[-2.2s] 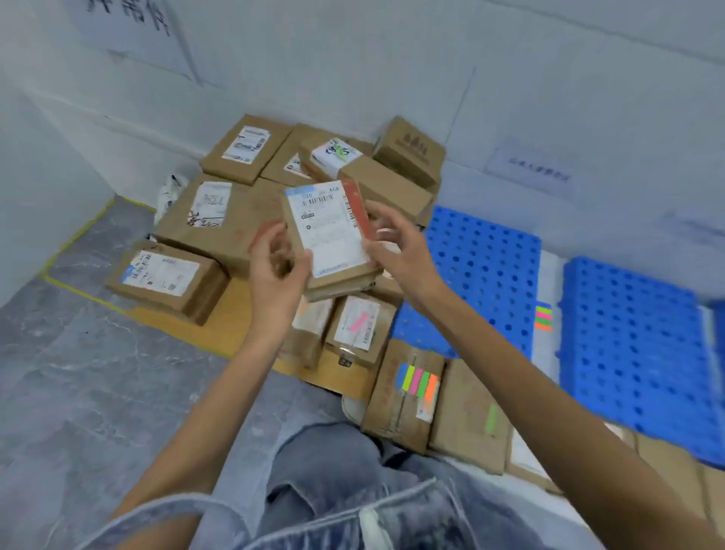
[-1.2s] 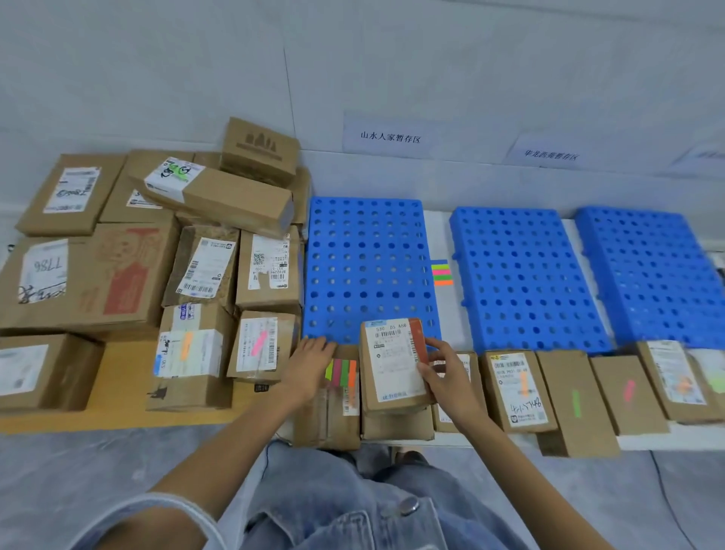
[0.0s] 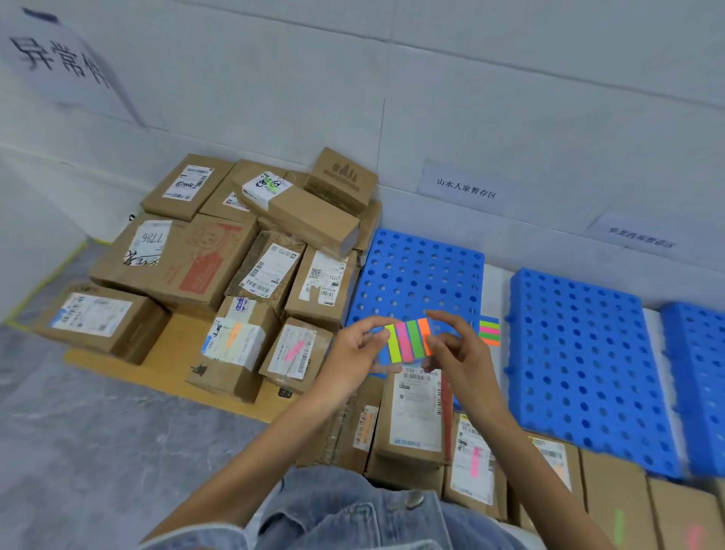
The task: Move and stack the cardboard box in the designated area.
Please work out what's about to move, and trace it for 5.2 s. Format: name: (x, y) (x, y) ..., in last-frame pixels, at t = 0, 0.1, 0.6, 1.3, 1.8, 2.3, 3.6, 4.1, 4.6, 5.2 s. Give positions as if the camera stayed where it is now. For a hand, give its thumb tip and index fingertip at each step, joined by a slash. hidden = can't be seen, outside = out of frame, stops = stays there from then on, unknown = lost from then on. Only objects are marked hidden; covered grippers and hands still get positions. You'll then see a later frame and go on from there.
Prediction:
small cardboard box with red stripe: (416, 413) (416, 413) (416, 413) (416, 413) (416, 413) (418, 409) (175, 341) stops
pad of colored sticky tabs: (404, 341) (405, 345) (412, 359) (402, 372) (352, 380) (364, 409) hidden (359, 403) stops
flat cardboard box with blue-cornered label: (100, 320) (100, 320) (100, 320) (100, 320) (100, 320) (100, 320) (100, 320) (98, 315) (52, 292) (366, 320)
left hand: (391, 330)/(400, 324) (391, 331)/(398, 323) (413, 353)/(419, 347) (417, 346)/(415, 350) (362, 361)/(359, 364) (373, 389)/(368, 368) (157, 338)/(152, 323) (95, 329)/(66, 325) (4, 309)/outside (338, 328)/(327, 298)
right hand: (426, 338)/(424, 316) (430, 343)/(428, 319) (429, 361)/(425, 332) (423, 361)/(423, 359) (430, 398)/(432, 399) (431, 398)/(448, 369) (180, 359)/(187, 332) (114, 297)/(100, 293) (69, 281)/(68, 263) (380, 316)/(398, 302)

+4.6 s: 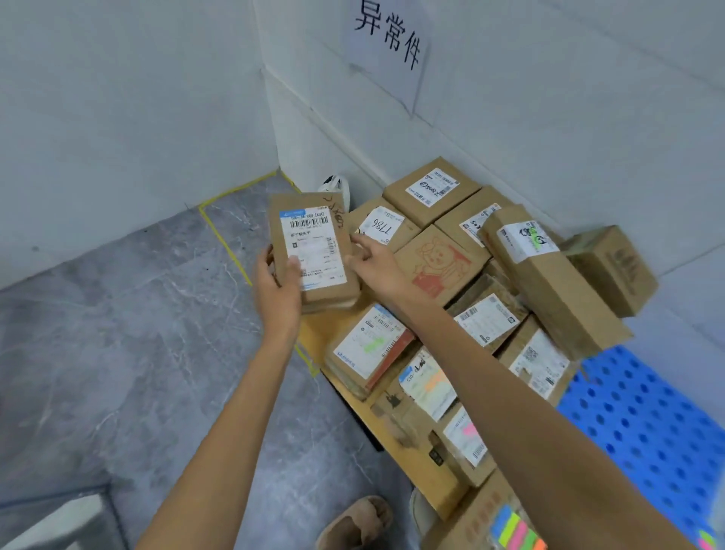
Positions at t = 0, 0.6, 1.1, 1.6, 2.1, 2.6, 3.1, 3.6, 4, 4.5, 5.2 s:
pad of colored sticky tabs: (519, 534) (519, 534) (519, 534) (525, 515) (567, 482) outside outside outside outside (525, 539) (525, 539)
flat cardboard box with blue-cornered label: (313, 249) (663, 510) outside outside outside outside outside outside outside outside (374, 293)
left hand: (293, 258)/(275, 244) (647, 514)/(624, 449) outside/(575, 537) (537, 495)/(554, 492) (578, 494)/(581, 494) outside outside outside outside outside (357, 293)/(344, 275)
right hand: (345, 256)/(346, 235) (713, 536)/outside outside outside outside outside outside outside outside outside (409, 313)/(414, 277)

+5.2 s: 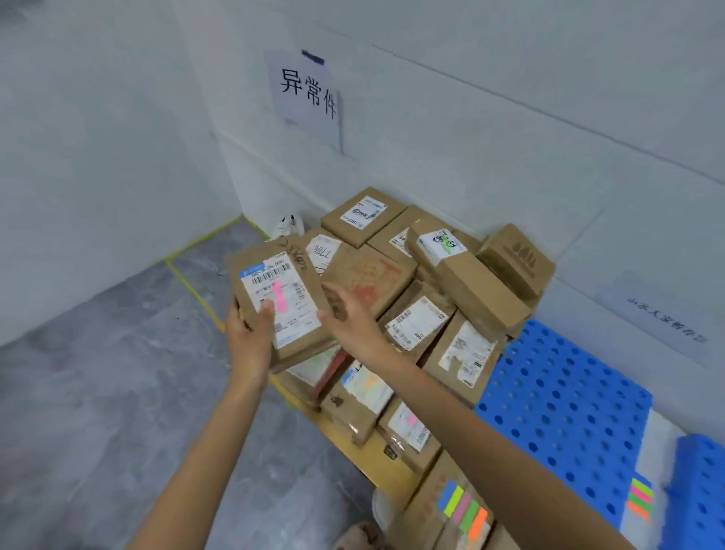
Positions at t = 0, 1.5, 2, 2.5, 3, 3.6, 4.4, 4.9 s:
pad of colored sticky tabs: (463, 509) (463, 509) (463, 509) (463, 509) (463, 509) (461, 505) (548, 440) (601, 465)
flat cardboard box with blue-cornered label: (279, 298) (267, 313) stops
long narrow cardboard box: (467, 276) (460, 272) (442, 244) stops
cardboard box with torn label: (467, 356) (467, 356) (467, 356) (473, 348) (556, 433) outside outside outside
left hand: (269, 302)/(259, 290) (452, 293)/(446, 263) (444, 281)/(444, 263) (456, 339)/(465, 330) (529, 413)/(516, 378) (465, 505)/(491, 470) (544, 425)/(523, 429) (605, 465)/(597, 444)
right hand: (312, 311)/(317, 283) (507, 314)/(517, 305) (486, 308)/(494, 289) (491, 362)/(497, 353) (594, 444)/(596, 438) outside (651, 523)/(650, 499) (631, 476)/(635, 456)

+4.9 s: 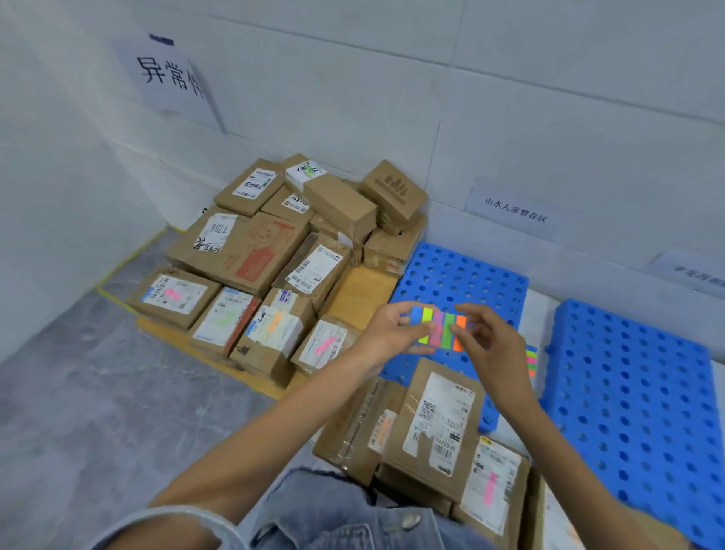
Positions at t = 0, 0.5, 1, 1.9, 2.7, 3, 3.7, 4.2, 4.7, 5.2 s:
pad of colored sticky tabs: (437, 328) (457, 345) (460, 363) (378, 410) stops
cardboard box with torn label: (435, 425) (435, 425) (435, 425) (435, 425) (407, 300) (379, 271) (364, 286) stops
worn patterned cardboard box: (314, 269) (314, 269) (314, 269) (314, 269) (314, 269) (314, 269) (318, 263) (314, 257) (349, 282) (436, 418)
left hand: (434, 325)/(435, 313) (456, 343)/(457, 334) (483, 347)/(490, 349) (386, 404)/(392, 400) (389, 267)/(397, 249) (363, 247)/(369, 237) (301, 272)/(304, 259) (290, 252)/(300, 239) (326, 279)/(328, 247) (393, 399)/(408, 381)
right hand: (454, 327)/(454, 310) (487, 347)/(488, 340) (481, 361)/(484, 359) (453, 400)/(457, 397) (426, 312)/(461, 273) (393, 275)/(420, 251) (331, 278)/(328, 269) (332, 257)/(331, 246) (379, 271)/(392, 266) (468, 417)/(481, 406)

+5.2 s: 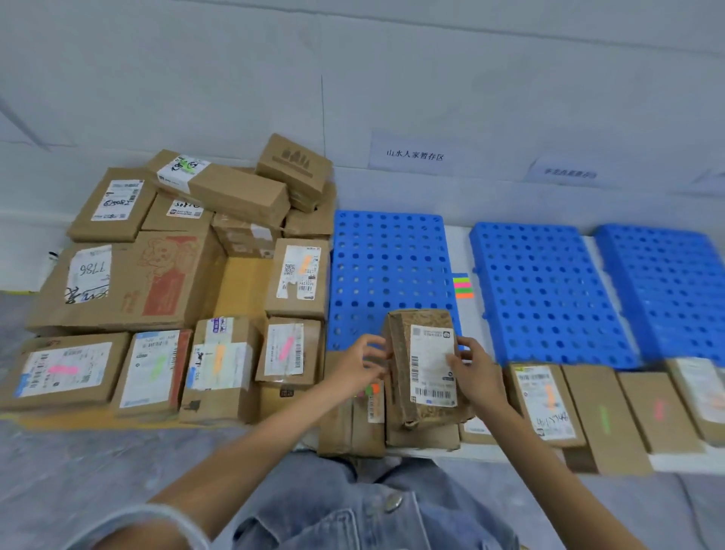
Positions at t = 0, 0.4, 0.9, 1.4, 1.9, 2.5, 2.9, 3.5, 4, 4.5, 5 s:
pad of colored sticky tabs: (369, 388) (360, 383) (355, 315) (421, 300) (431, 312) (369, 353) (371, 391) (365, 390) stops
worn patterned cardboard box: (426, 366) (430, 367) (441, 376) (441, 376) (441, 376) (441, 376) (436, 374) (404, 310) (224, 242) (237, 269) (242, 279)
left hand: (380, 368)/(386, 346) (353, 387)/(362, 348) (357, 315)/(359, 310) (429, 276)/(423, 266) (444, 290)/(439, 278) (382, 330)/(377, 327) (374, 375)/(376, 368) (378, 304)/(369, 276) (200, 241)/(200, 222) (214, 271)/(208, 246) (130, 287)/(115, 271)
right hand: (450, 353)/(454, 338) (453, 357)/(455, 342) (466, 344)/(465, 327) (442, 292)/(438, 267) (463, 294)/(455, 292) (460, 352)/(464, 357) (446, 359)/(442, 342) (415, 300)/(425, 266) (245, 254)/(258, 214) (251, 275)/(254, 250) (178, 282)/(190, 258)

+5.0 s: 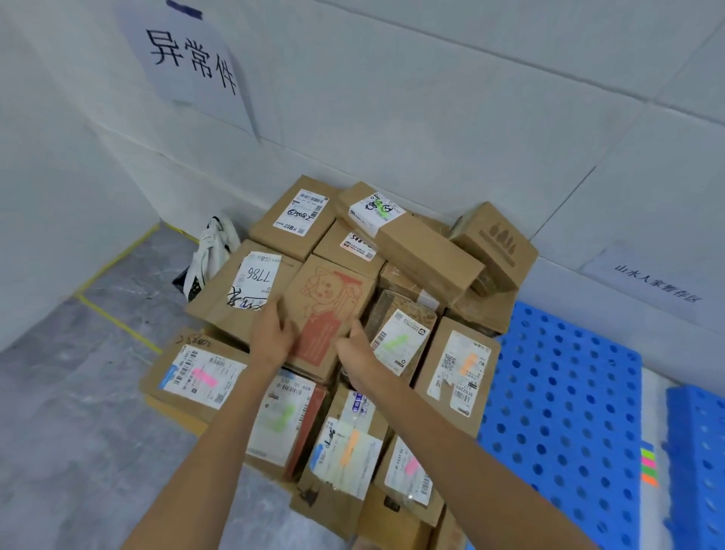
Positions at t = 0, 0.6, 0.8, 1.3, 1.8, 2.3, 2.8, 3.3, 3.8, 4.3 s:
pad of colored sticky tabs: outside outside outside outside outside outside (490, 537) (524, 507) outside outside
cardboard box with red cartoon print: (324, 315) (362, 302) (447, 341) outside outside outside outside outside stops
left hand: (287, 321)/(279, 296) (285, 306)/(291, 282) (367, 351)/(359, 307) (695, 548)/(635, 474) outside/(627, 508) outside outside/(498, 508) (523, 508)/(530, 505) outside outside
right hand: (337, 344)/(352, 314) (409, 328)/(415, 296) (521, 374)/(535, 330) outside outside outside outside outside outside outside

